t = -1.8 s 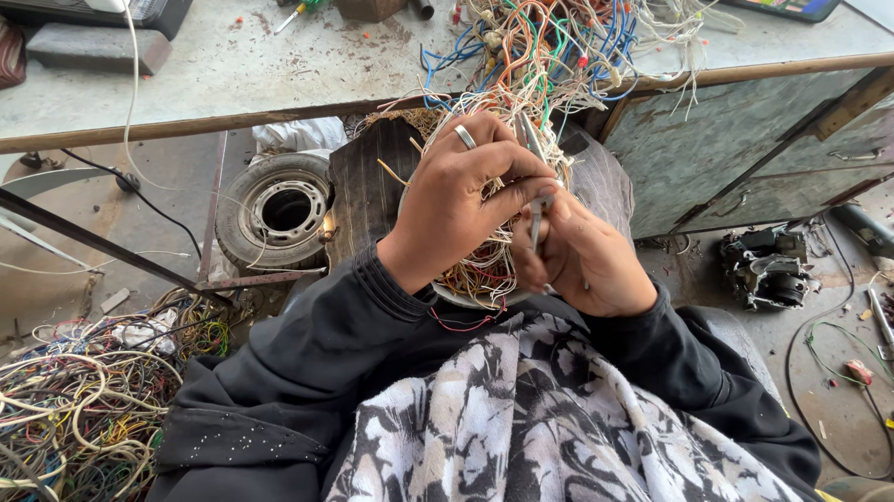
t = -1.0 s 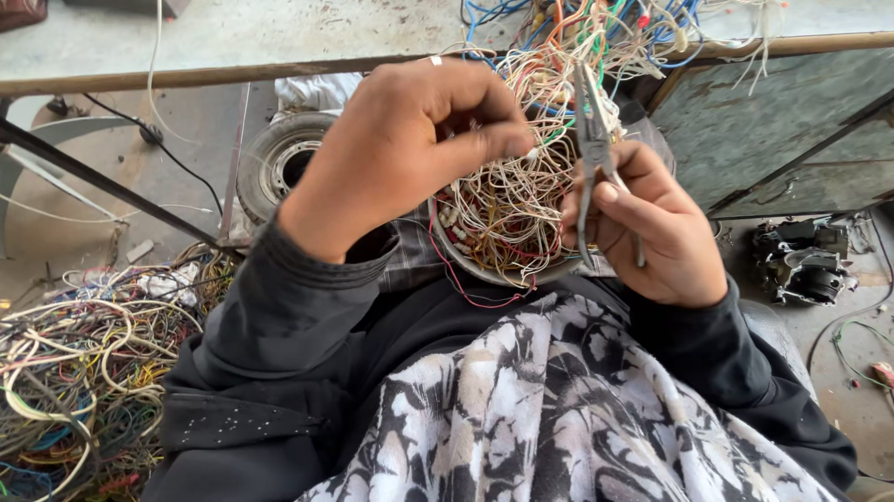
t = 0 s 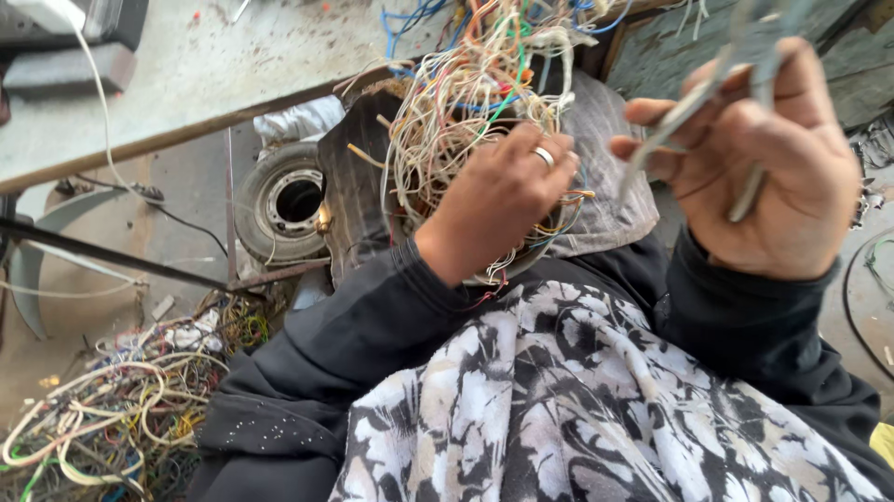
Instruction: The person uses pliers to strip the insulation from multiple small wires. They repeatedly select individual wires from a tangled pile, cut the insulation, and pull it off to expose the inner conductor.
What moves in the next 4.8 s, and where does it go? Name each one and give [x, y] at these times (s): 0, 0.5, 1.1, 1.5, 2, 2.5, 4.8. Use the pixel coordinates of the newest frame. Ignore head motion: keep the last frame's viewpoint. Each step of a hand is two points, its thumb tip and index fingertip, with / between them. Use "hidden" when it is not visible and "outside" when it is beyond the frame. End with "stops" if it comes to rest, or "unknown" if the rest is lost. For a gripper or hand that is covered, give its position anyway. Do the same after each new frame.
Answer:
metal long-nose pliers: [751, 45] [595, 88] [472, 162] [470, 161] [476, 161] [523, 134] hidden
tangled bundle of thin wires: [458, 125] [443, 147] stops
small orange wire connector: hidden [462, 95] [429, 125] [441, 168] [448, 182] hidden hidden
left hand: [554, 180]/[570, 157] [471, 111]/[473, 71] [436, 134]/[422, 115] [449, 180]/[433, 159] [454, 188]/[438, 164] [399, 244]/[394, 225] [393, 271]/[388, 262]
right hand: [747, 114]/[747, 103] [604, 159]/[605, 121] [499, 210]/[478, 166] [480, 207]/[475, 165] [474, 200]/[481, 171] [536, 179]/[524, 164] unknown

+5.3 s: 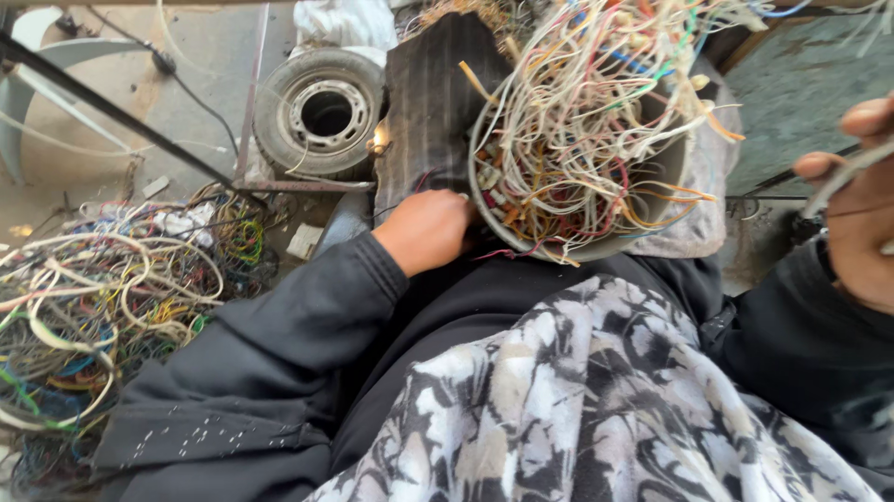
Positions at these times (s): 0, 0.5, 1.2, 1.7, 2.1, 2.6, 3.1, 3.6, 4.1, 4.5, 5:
metal long-nose pliers: [859, 165] outside outside outside outside [827, 73] [691, 146] [791, 108] [710, 134] [674, 165] [681, 150]
tangled bundle of thin wires: [587, 105] [587, 105] [587, 105] [613, 87] [616, 89] [613, 80] [631, 66] [593, 62] stops
long twisted white wire: hidden hidden hidden hidden hidden hidden [667, 151] [725, 170] [682, 172] [649, 184] [651, 175]
left hand: [463, 238]/[455, 227] [452, 243]/[448, 246] [492, 213]/[495, 211] [538, 145]/[555, 131] [557, 177]/[557, 154] [537, 191]/[547, 168] [667, 230]/[715, 203] [698, 230]/[671, 179] [672, 190]/[683, 157] [645, 192]/[657, 168] [633, 185]/[660, 141]
right hand: [886, 154]/[868, 136] [884, 139]/[886, 122] [880, 140]/[836, 135] outside/[848, 135] [884, 148]/[845, 142] [809, 114]/[808, 94] [718, 151]/[699, 140] [795, 163]/[776, 140] [712, 189]/[709, 154] [678, 209]/[678, 190] [682, 209]/[688, 176]

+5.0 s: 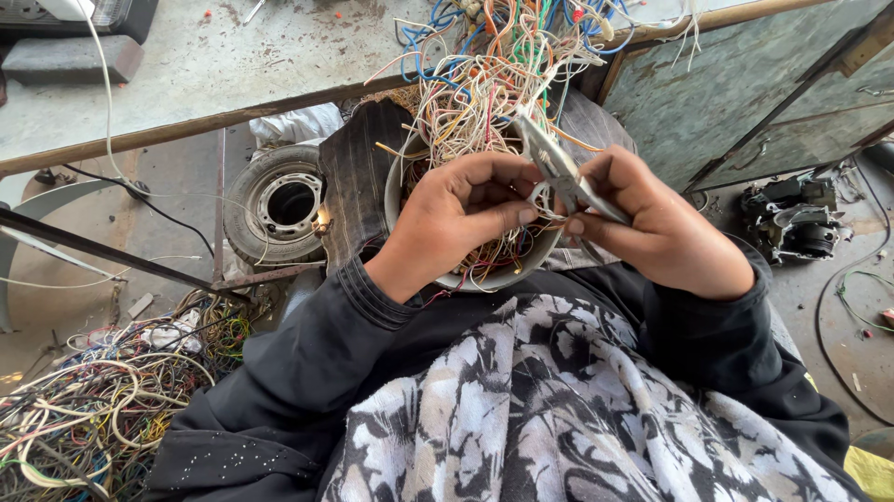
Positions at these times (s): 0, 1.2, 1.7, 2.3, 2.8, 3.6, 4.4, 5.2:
metal long-nose pliers: [563, 176] [564, 236] [534, 213] [512, 197] [500, 193] [499, 195] [475, 244] [446, 233]
long twisted white wire: [542, 201] [465, 136] [476, 154] [482, 197] [472, 196] [457, 161] [415, 144] [383, 161]
left hand: [525, 212]/[539, 172] [446, 142]/[461, 116] [458, 161]/[468, 139] [473, 201]/[486, 180] [464, 198]/[474, 183] [442, 170]/[444, 154] [402, 147]/[414, 123] [360, 132]/[366, 113]
right hand: [577, 224]/[575, 195] [592, 262]/[580, 248] [552, 238]/[525, 211] [530, 227]/[504, 196] [504, 214]/[489, 197] [510, 222]/[494, 196] [487, 262]/[445, 236] [474, 280]/[447, 248]

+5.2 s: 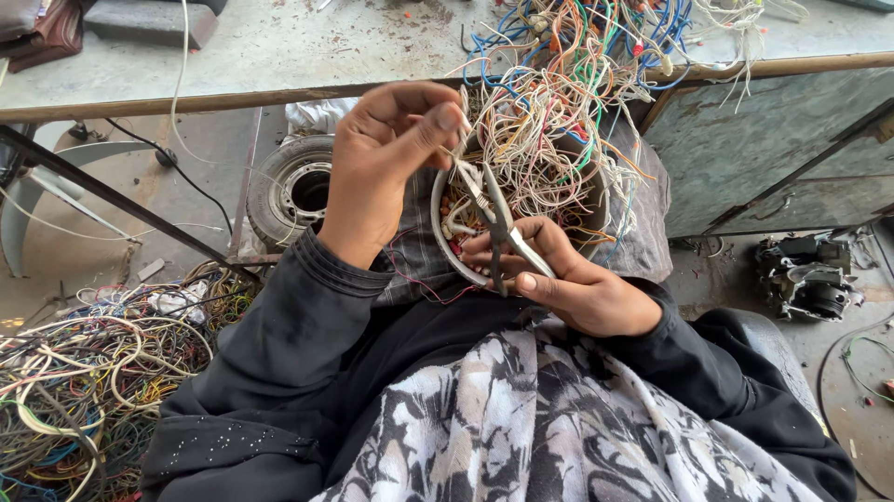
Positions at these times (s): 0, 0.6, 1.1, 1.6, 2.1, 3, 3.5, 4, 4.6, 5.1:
metal long-nose pliers: [501, 229] [519, 210] [531, 209] [542, 210] [540, 196] [577, 189] [578, 184] [579, 175] [596, 169] [575, 177]
long twisted white wire: [462, 151] [508, 186] [525, 188] [538, 202] [514, 170] hidden hidden hidden hidden hidden
short twisted white wire: hidden hidden hidden hidden hidden [524, 228] [492, 190] [512, 186] [538, 219] [543, 206]
left hand: [449, 120]/[454, 103] [507, 174]/[508, 164] [519, 190]/[521, 177] [530, 200]/[533, 189] [498, 168]/[506, 161] [523, 237]/[511, 228] [508, 198]/[511, 180] [534, 219]/[531, 212] [522, 226]/[514, 223] [525, 202]/[532, 191]
right hand: [524, 277]/[497, 244] [535, 259]/[513, 223] [537, 247]/[526, 224] [536, 239]/[533, 230] [557, 222]/[530, 210] [597, 216]/[559, 203] [594, 214]/[565, 201] [552, 235]/[571, 207] [567, 229]/[580, 200] [561, 226]/[568, 200]

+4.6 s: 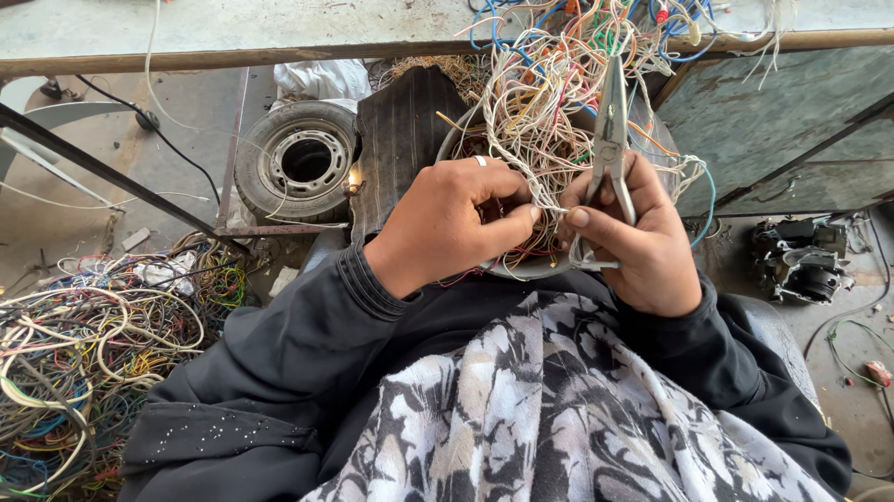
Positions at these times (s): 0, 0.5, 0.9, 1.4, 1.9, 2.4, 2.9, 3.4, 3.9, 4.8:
metal long-nose pliers: [609, 151] [585, 159] [552, 183] [543, 191] [540, 200] [557, 195] [545, 197] [541, 203] [558, 197] [552, 184]
short twisted white wire: [545, 204] [551, 190] [497, 172] [513, 175] [510, 182] [534, 183] [532, 181] [529, 195] [548, 195] [532, 173]
left hand: [529, 211]/[520, 207] [533, 186]/[540, 173] [491, 144]/[499, 137] [500, 178]/[504, 174] [500, 187]/[501, 183] [526, 187]/[523, 185] [521, 183]/[519, 184] [524, 195]/[514, 204] [532, 195]/[529, 194] [513, 173]/[526, 170]
right hand: [576, 216]/[590, 184] [569, 211]/[577, 183] [555, 217]/[536, 188] [550, 230]/[531, 206] [550, 224]/[544, 213] [527, 239]/[539, 223] [538, 228]/[518, 201] [532, 238]/[518, 211] [527, 229]/[528, 215] [547, 214]/[533, 187]

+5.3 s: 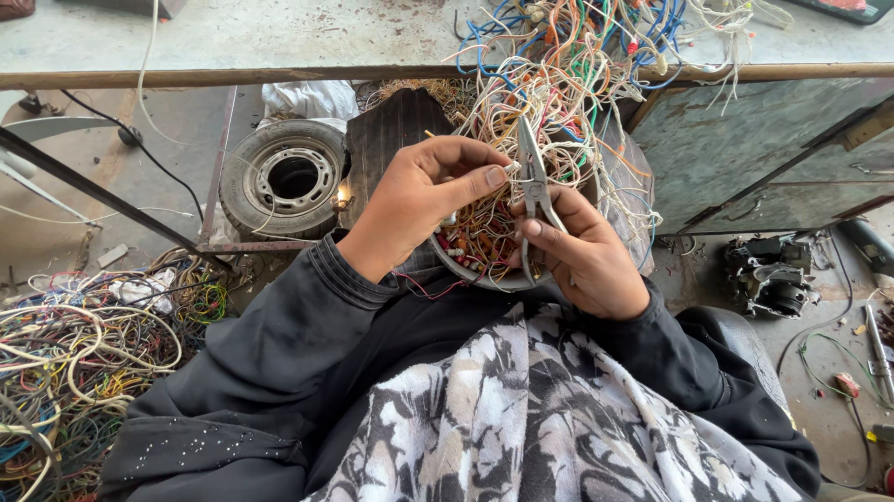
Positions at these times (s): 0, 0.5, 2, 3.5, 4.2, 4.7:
metal long-nose pliers: [534, 188] [514, 203] [518, 197] [527, 203] [517, 203] [519, 198]
short twisted white wire: [511, 170] [496, 149] [512, 172] [513, 180] [498, 172] [507, 179]
left hand: [494, 176]/[504, 164] [482, 161]/[488, 146] [506, 185]/[499, 171] [518, 191]/[507, 164] [496, 185]/[490, 167] [506, 190]/[497, 177]
right hand: [534, 223]/[521, 199] [524, 233]/[494, 201] [519, 232]/[511, 185] [508, 238]/[508, 212] [513, 240]/[503, 188] [511, 241]/[512, 186]

